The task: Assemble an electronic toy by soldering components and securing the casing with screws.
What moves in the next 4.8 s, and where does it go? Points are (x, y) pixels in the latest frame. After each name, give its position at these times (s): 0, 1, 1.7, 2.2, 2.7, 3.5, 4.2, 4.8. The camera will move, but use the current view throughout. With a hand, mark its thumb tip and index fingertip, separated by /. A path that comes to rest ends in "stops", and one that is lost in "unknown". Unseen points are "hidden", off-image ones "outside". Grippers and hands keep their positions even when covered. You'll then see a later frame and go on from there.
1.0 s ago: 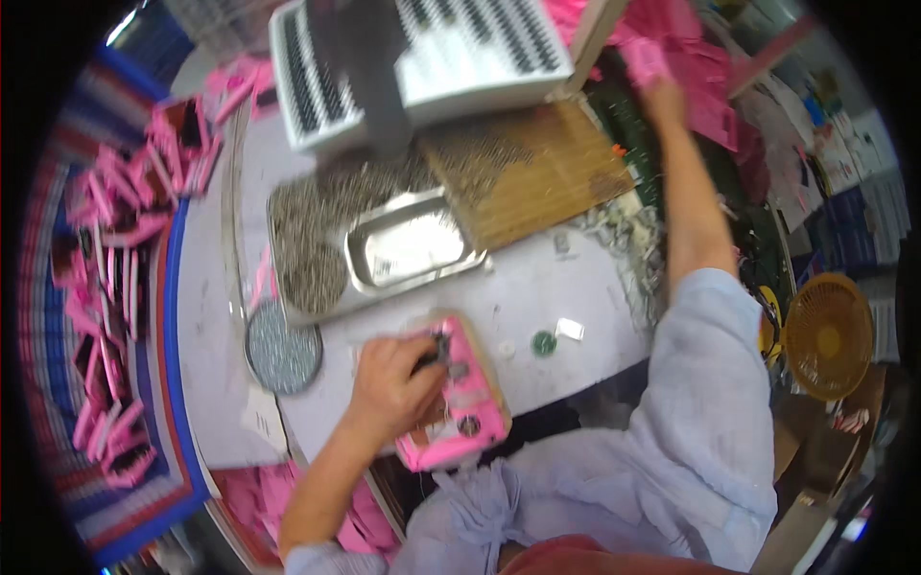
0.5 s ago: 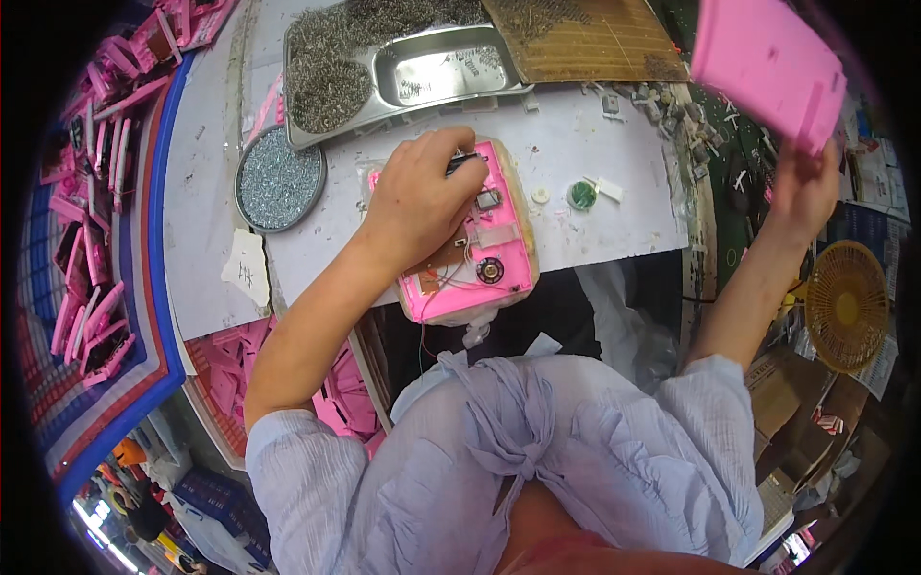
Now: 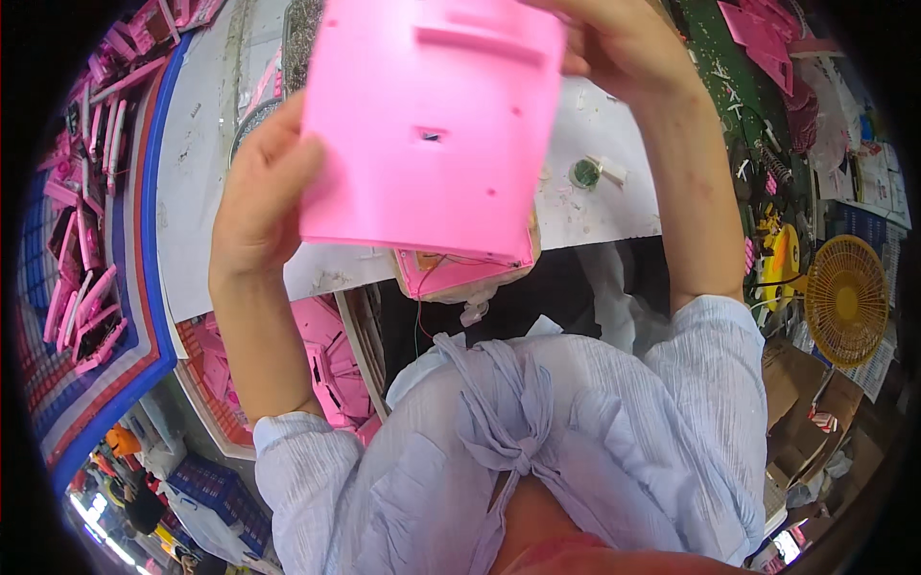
pink plastic back cover: (432, 122) (447, 203) (455, 199) (459, 185) (459, 183) (459, 196) stops
left hand: (305, 123)/(345, 84) (428, 250)/(373, 194) (427, 285)/(388, 187) (421, 285)/(401, 235) (426, 291)/(408, 248) (277, 168)/(274, 168) (389, 161)/(383, 168) (397, 158)/(387, 174)
right hand: outside (515, 247)/(496, 194) (515, 251)/(494, 199) (443, 281)/(408, 251) (438, 276)/(416, 257) (287, 149)/(278, 136) (312, 100)/(316, 88) (492, 111)/(493, 106)

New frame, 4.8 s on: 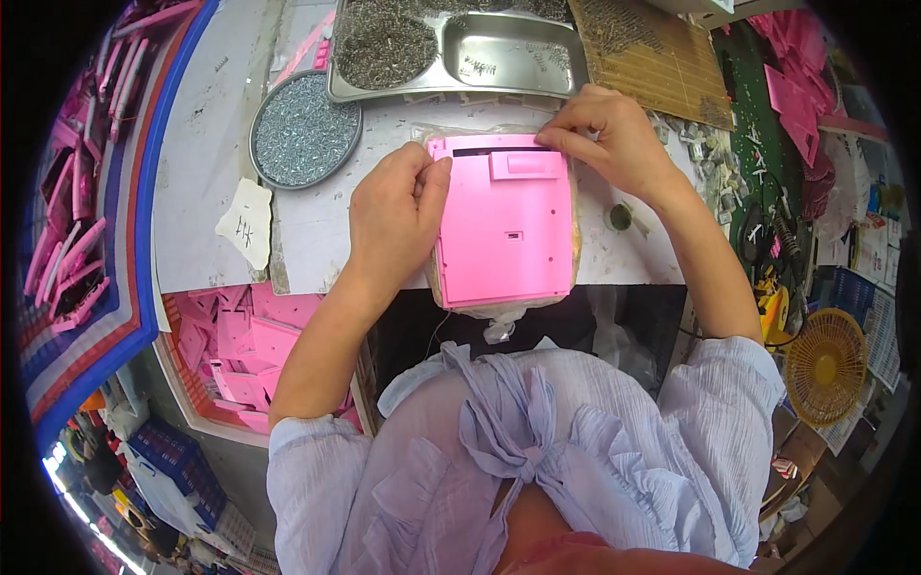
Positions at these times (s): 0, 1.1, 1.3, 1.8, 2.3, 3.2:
left hand: (443, 166)/(427, 180) (303, 142)/(299, 145) (289, 138)/(284, 140) (390, 193)/(379, 197) (419, 242)/(409, 245) (444, 277)/(437, 278)
right hand: (547, 139)/(547, 134) (334, 76)/(337, 69) (522, 134)/(525, 125) (558, 213)/(566, 205) (558, 221)/(558, 205) (547, 205)/(535, 188)

